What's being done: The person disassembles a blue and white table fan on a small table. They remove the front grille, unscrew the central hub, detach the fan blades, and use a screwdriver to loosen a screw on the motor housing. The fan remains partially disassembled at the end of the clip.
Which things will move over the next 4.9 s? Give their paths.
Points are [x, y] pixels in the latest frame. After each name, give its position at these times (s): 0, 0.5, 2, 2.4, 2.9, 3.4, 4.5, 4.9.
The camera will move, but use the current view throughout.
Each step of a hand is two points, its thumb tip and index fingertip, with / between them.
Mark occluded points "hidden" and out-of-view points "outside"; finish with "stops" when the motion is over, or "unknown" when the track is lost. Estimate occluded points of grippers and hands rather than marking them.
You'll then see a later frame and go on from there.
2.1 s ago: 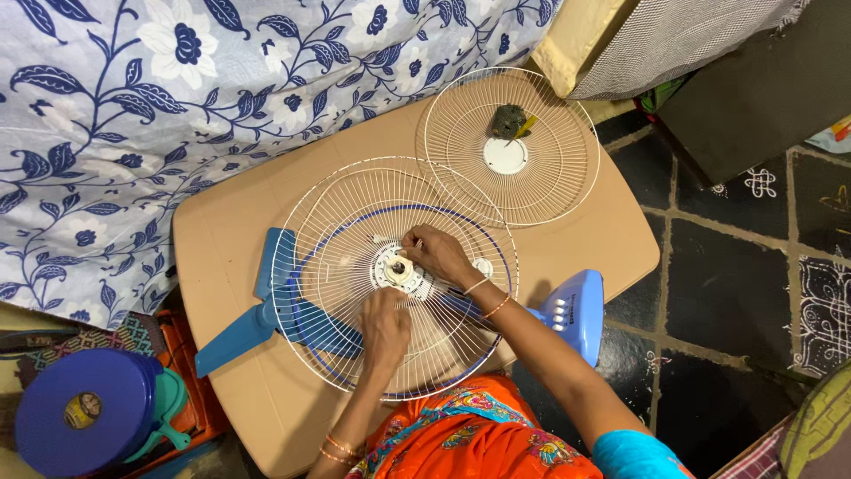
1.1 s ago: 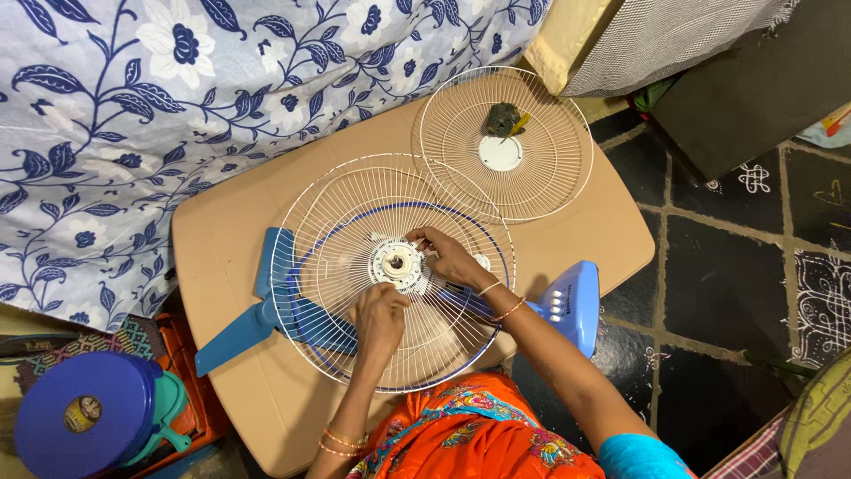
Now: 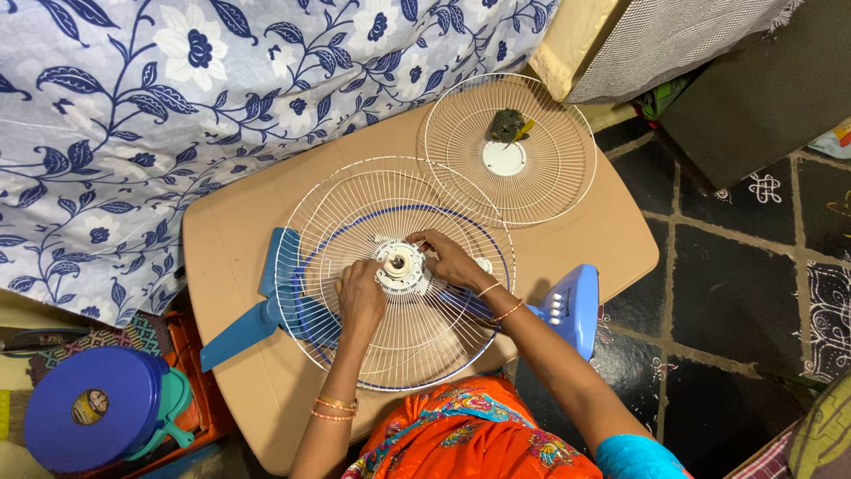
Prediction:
white wire rear grille with open hub: [398, 267] [398, 270] [393, 276] [393, 276] [393, 276] [393, 269] [285, 227] [249, 244]
white plastic ring nut: [398, 262] [401, 265] [373, 254] [390, 260] [375, 266] [243, 322] [214, 365] [219, 362]
left hand: [376, 282]/[383, 266] [409, 287]/[396, 240] [375, 270]/[372, 236] [392, 284]/[387, 244] [381, 280]/[371, 245] [259, 295]/[263, 300] [191, 336]/[209, 328] [199, 337]/[209, 337]
right hand: [429, 267]/[409, 243] [429, 267]/[410, 243] [402, 274]/[379, 260] [425, 261]/[392, 257] [411, 292]/[382, 268] [415, 276]/[409, 252] [508, 225]/[501, 194] [515, 243]/[506, 223]

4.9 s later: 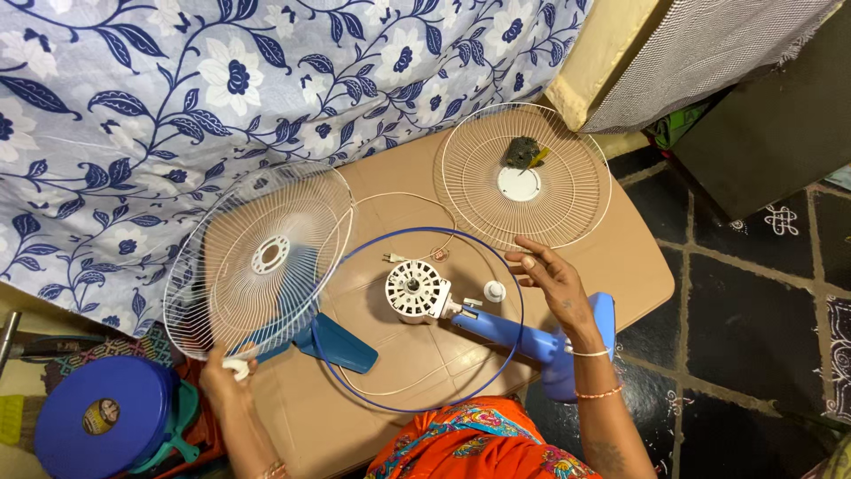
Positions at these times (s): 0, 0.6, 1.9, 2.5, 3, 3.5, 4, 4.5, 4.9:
white wire rear grille with open hub: [270, 254] [369, 208] [325, 235] [325, 235] [325, 235] [325, 280] [292, 253] [292, 265] [301, 255]
white plastic ring nut: [235, 367] [324, 288] [342, 420] [354, 418] [315, 409] [288, 403] [278, 350] [277, 387] [325, 358]
blue plastic grille rim: [418, 319] [418, 319] [418, 319] [419, 299] [412, 338] [407, 355] [511, 210] [450, 107] [442, 187]
left hand: [218, 342]/[227, 343] [311, 255]/[317, 265] [346, 382]/[346, 385] [348, 383]/[369, 386] [275, 475]/outside [274, 383]/[290, 381] [260, 320]/[274, 321] [250, 363]/[267, 365] [336, 360]/[331, 344]
right hand: [526, 261]/[518, 242] [521, 280]/[511, 262] [526, 317]/[528, 282] [519, 268]/[514, 239] [519, 321]/[511, 246] [486, 350]/[486, 262] [577, 200]/[631, 119] [465, 119]/[502, 77] [475, 254]/[479, 238]

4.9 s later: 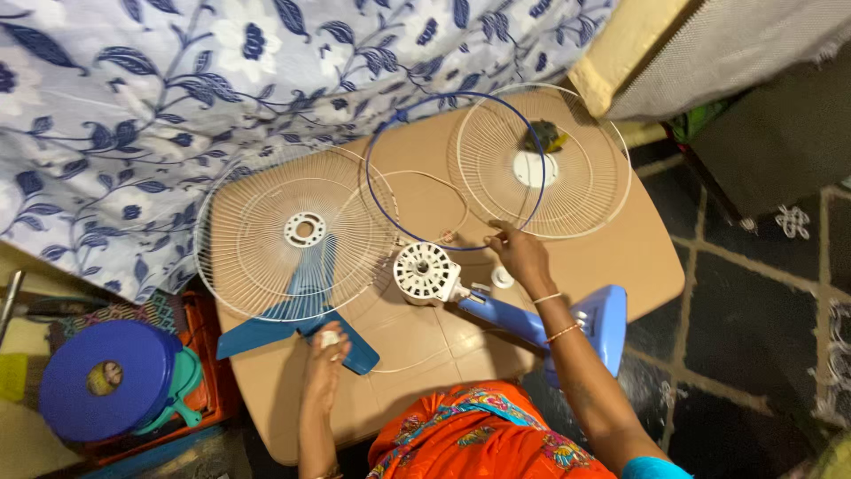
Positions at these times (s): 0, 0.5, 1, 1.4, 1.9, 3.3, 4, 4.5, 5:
white plastic ring nut: [330, 339] [471, 306] [524, 259] [514, 245] stops
yellow screwdriver: [557, 141] [557, 141] [557, 141] [557, 141] [557, 141] [539, 198] [490, 289] [498, 322] [534, 303]
blue fan stand with white motor: [521, 321] [521, 321] [521, 321] [521, 321] [521, 321] [521, 321] [525, 319] [524, 296] [536, 273]
left hand: [340, 341]/[335, 326] [464, 312]/[471, 304] [435, 350]/[428, 339] [430, 367]/[426, 361] [462, 348]/[412, 313] [465, 364]/[407, 319] [432, 306]/[410, 243] [443, 299]/[415, 237] [453, 323]/[407, 260]
right hand: [486, 240]/[491, 224] [476, 324]/[471, 282] [520, 272]/[536, 252] [503, 305]/[504, 281] [584, 206]/[581, 192] [546, 210]/[544, 198] [490, 297]/[493, 289] [505, 316]/[502, 316] [532, 292]/[530, 298]

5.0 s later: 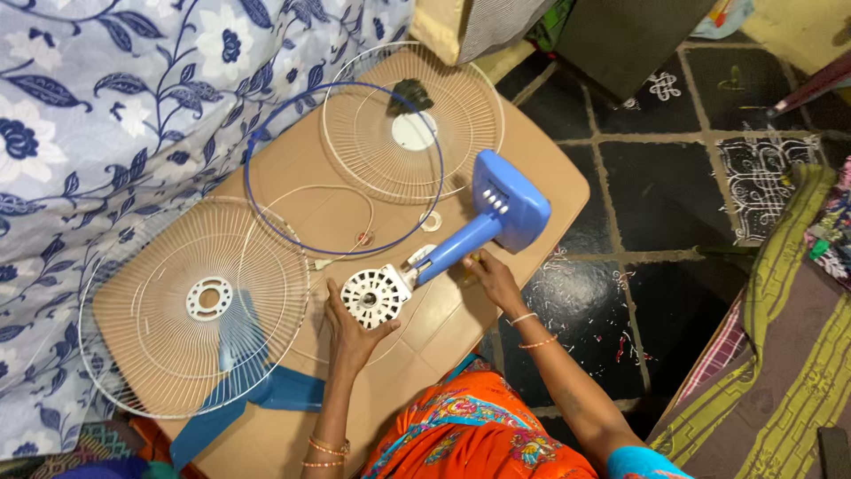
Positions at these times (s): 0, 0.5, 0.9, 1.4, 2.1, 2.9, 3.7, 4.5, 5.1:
yellow screwdriver: [471, 270] [425, 273] [399, 285] [421, 265] [420, 297] [388, 294] [389, 288] [393, 306] [378, 311]
left hand: [399, 325]/[328, 282] [403, 328]/[351, 275] [401, 330]/[349, 276] [380, 304]/[378, 286] [378, 309]/[373, 300] [405, 330]/[358, 285] stops
right hand: [466, 260]/[467, 265] [430, 276]/[421, 264] [403, 293]/[397, 278] [429, 271]/[424, 262] [428, 311]/[405, 289] [396, 304]/[392, 291] [387, 297]/[391, 280] [393, 311]/[392, 303] [390, 334]/[382, 327]

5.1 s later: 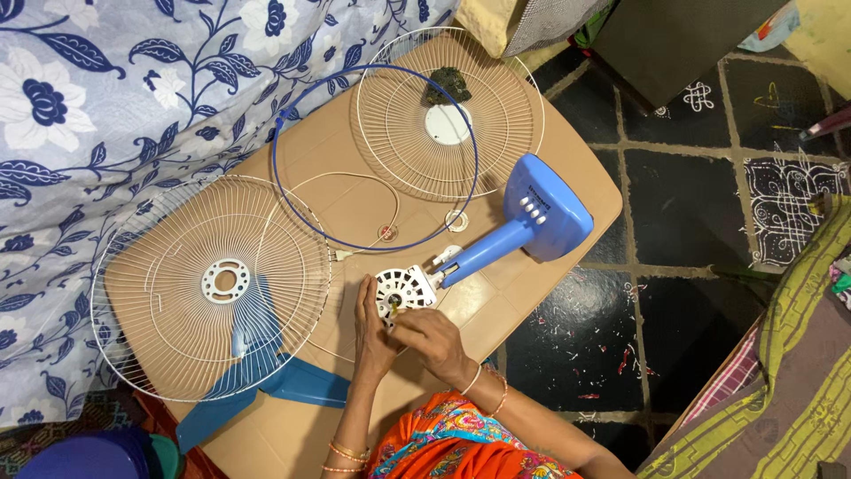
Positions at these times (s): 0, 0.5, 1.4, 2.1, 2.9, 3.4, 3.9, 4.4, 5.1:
yellow screwdriver: [396, 311] [410, 293] [397, 277] [396, 298] [398, 290] [413, 287] [407, 297] [400, 291] [404, 304]
right hand: [405, 334]/[398, 327] [411, 299]/[410, 280] [392, 288]/[397, 269] [395, 303]/[394, 289] [397, 303]/[397, 284] [412, 292]/[412, 279] [405, 297]/[404, 285] [393, 300]/[399, 282] [399, 308]/[397, 297]

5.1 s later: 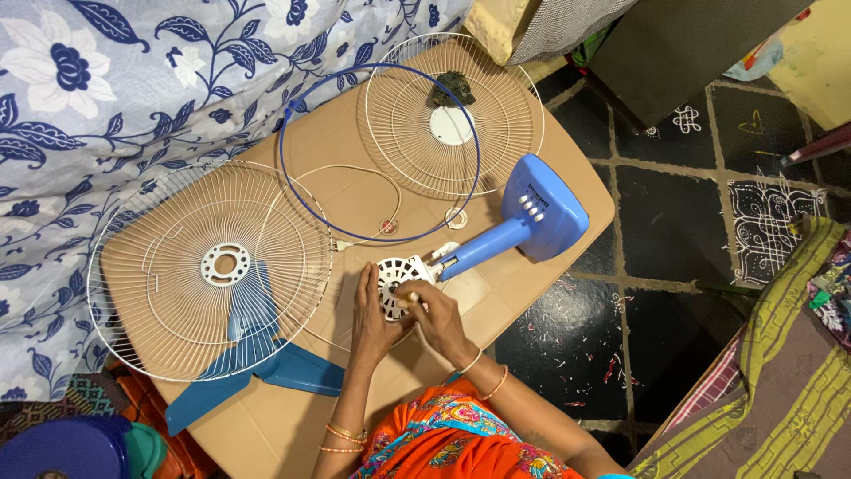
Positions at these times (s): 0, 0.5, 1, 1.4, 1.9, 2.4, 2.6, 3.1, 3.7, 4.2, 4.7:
yellow screwdriver: [408, 297] [414, 296] [402, 288] [416, 272] [423, 306] [447, 287] [444, 288] [454, 285] [459, 282] [434, 278] [424, 281]
left hand: [419, 317]/[371, 266] [419, 316]/[371, 265] [418, 318]/[369, 265] [416, 315]/[369, 265] [420, 320]/[369, 264] [411, 316]/[370, 278] [397, 320]/[381, 302] [384, 300]/[384, 293] [404, 288]/[387, 290] [421, 319]/[366, 265] [419, 318]/[366, 265]
right hand: [404, 301]/[402, 289] [414, 296]/[413, 286] [406, 292]/[405, 281] [408, 278]/[414, 270] [423, 314]/[425, 302] [460, 282]/[454, 278] [456, 283]/[450, 279] [465, 279]/[459, 269] [458, 285]/[461, 267] [433, 287]/[431, 268] [429, 290]/[424, 272]

